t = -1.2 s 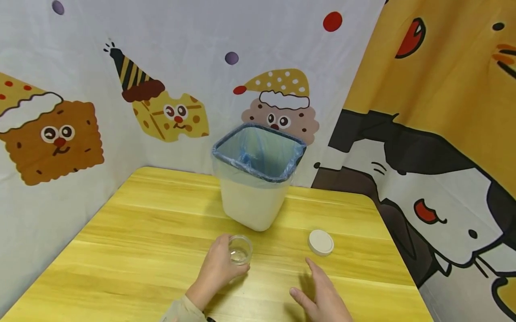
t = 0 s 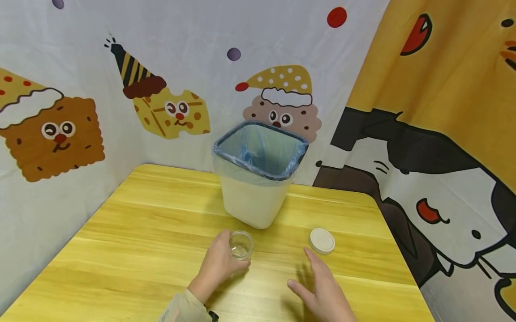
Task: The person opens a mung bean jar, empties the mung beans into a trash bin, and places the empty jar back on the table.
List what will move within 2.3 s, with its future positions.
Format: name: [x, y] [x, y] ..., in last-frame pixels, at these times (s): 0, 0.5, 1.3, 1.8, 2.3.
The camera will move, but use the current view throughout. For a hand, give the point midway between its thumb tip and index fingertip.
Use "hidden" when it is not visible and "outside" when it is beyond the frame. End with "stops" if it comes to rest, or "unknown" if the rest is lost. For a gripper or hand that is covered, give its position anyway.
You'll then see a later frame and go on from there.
left hand: [243, 252] [245, 251] [247, 254] [230, 247] [214, 248]

